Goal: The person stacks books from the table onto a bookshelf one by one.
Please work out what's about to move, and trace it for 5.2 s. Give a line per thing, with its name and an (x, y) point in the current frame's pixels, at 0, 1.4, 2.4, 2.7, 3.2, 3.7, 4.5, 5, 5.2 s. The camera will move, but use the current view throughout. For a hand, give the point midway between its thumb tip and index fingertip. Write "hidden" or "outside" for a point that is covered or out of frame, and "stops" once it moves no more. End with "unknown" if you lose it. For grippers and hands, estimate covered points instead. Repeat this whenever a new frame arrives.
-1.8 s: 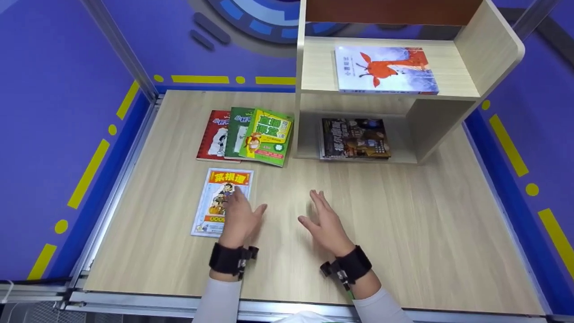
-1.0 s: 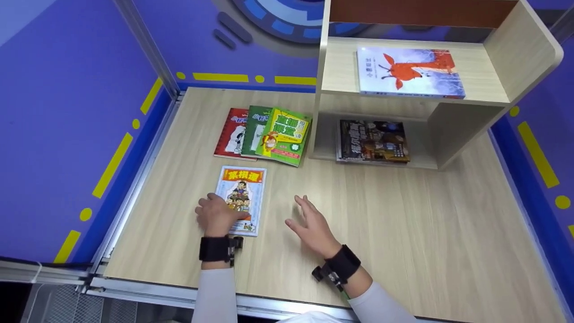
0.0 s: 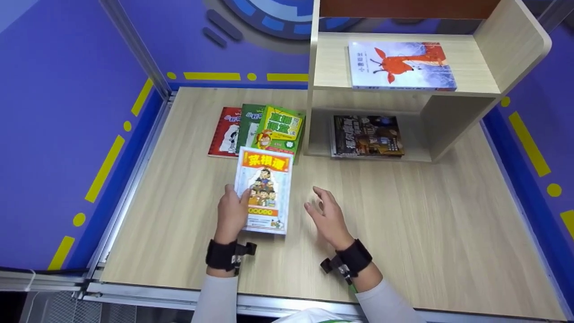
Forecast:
white cartoon book with orange title banner: (264, 189) (323, 193) (316, 221) (316, 221) (318, 218) (319, 191) (321, 190) (326, 189) (330, 185)
left hand: (248, 193) (309, 200) (308, 189) (311, 193) (307, 192) (292, 180) stops
right hand: (312, 198) (342, 196) (331, 210) (331, 211) (336, 208) (359, 190) (355, 193) (359, 195) (368, 192)

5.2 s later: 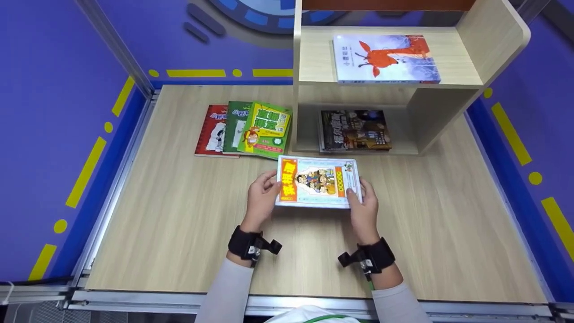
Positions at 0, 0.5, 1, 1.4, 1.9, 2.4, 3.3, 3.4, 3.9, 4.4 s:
white cartoon book with orange title banner: (318, 181) (327, 171) (342, 163) (352, 146) (359, 134) (358, 121) (354, 125) stops
left hand: (283, 179) (298, 181) (310, 175) (321, 159) (331, 144) (330, 132) (326, 163) (324, 170) (300, 182) (293, 181)
right hand: (357, 186) (362, 186) (376, 176) (384, 158) (389, 147) (385, 135) (372, 157) (365, 162) (339, 187) (328, 188)

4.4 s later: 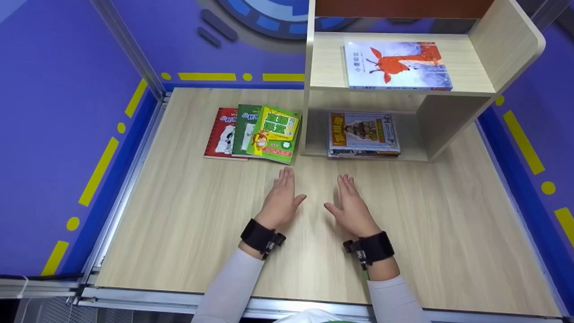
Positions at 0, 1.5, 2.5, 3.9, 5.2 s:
bright green and yellow book: (274, 135) (276, 134) (283, 174) (322, 187) (323, 221)
left hand: (301, 185) (268, 147) (271, 192) (294, 199) (307, 197)
right hand: (336, 192) (298, 191) (313, 188) (343, 197) (341, 211)

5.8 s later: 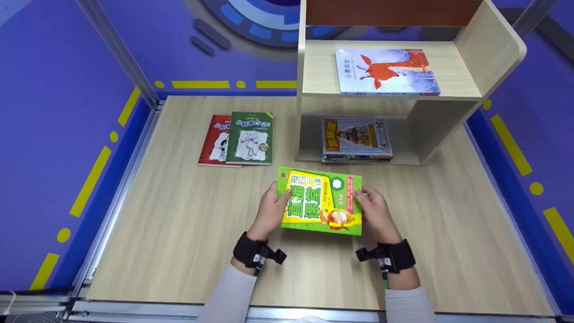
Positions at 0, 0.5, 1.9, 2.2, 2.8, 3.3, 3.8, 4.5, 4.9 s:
bright green and yellow book: (320, 200) (322, 198) (337, 168) (348, 155) (378, 98) (384, 61) (384, 66) stops
left hand: (295, 190) (296, 189) (304, 182) (314, 169) (341, 114) (354, 71) (353, 65) (336, 142) (299, 179)
right hand: (357, 192) (353, 191) (375, 182) (388, 173) (421, 118) (425, 75) (427, 79) (388, 143) (351, 181)

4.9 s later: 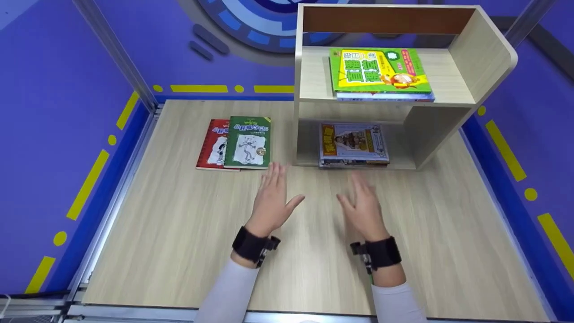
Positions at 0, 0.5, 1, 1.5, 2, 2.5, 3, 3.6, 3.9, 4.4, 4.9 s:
dark green Wimpy Kid book: (248, 142) (248, 142) (248, 142) (249, 142) (251, 144) (264, 182) (282, 202) (303, 207) (313, 223) (315, 232) (314, 213)
left hand: (297, 183) (287, 191) (260, 169) (245, 154) (242, 154) (253, 192) (272, 215) (278, 207) (279, 201) (296, 210) (289, 201)
right hand: (349, 185) (337, 192) (317, 188) (287, 180) (285, 175) (284, 190) (302, 207) (324, 208) (329, 218) (328, 225) (353, 200)

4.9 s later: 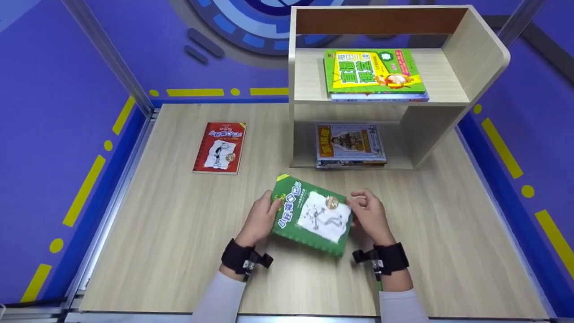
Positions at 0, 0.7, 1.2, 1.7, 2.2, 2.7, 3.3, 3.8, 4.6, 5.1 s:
dark green Wimpy Kid book: (311, 214) (315, 205) (318, 201) (321, 191) (327, 184) (353, 143) (376, 84) (377, 64) stops
left hand: (286, 203) (289, 204) (287, 198) (286, 196) (295, 196) (312, 159) (337, 98) (341, 78) (340, 89) (322, 172)
right hand: (350, 201) (345, 203) (349, 200) (358, 198) (367, 197) (395, 163) (421, 101) (423, 74) (418, 91) (377, 158)

